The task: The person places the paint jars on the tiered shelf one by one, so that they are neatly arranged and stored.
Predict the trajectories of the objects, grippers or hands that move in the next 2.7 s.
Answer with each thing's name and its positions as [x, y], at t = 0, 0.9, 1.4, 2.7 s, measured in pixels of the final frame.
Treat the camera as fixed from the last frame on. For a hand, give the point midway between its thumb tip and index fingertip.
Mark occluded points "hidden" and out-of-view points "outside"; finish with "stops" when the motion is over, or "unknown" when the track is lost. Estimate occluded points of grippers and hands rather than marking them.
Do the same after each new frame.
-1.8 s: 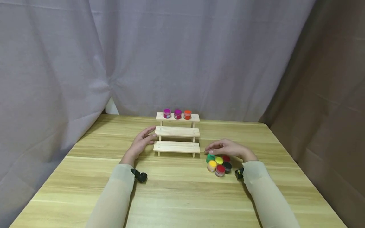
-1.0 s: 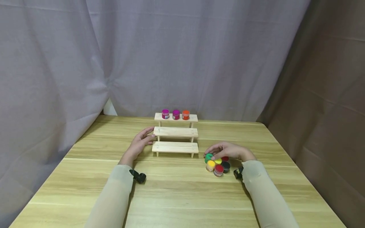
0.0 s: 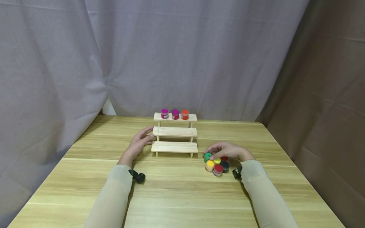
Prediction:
green paint jar: [208, 157] [207, 157] [207, 157] [205, 147]
right hand: [213, 156] [213, 155] [213, 155] [211, 144]

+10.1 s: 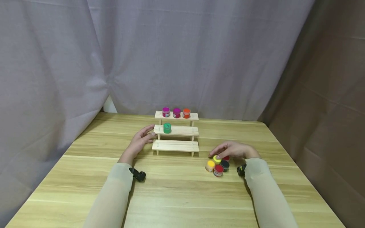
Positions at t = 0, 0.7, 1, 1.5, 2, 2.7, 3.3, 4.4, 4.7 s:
lemon yellow paint jar: [217, 160] [216, 158] [215, 158] [215, 157] [215, 157] [214, 156] [211, 148] [192, 140] [187, 136]
right hand: [219, 156] [220, 157] [220, 157] [220, 156] [220, 157] [220, 154] [216, 146] [197, 138] [192, 134]

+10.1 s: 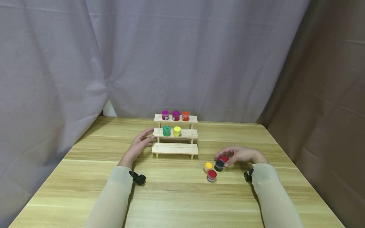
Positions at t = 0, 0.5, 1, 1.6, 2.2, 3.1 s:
dark red paint jar: [225, 161] [225, 161] [223, 159] [214, 143] [199, 136] [192, 131]
right hand: [226, 161] [228, 160] [228, 158] [220, 141] [204, 134] [197, 130]

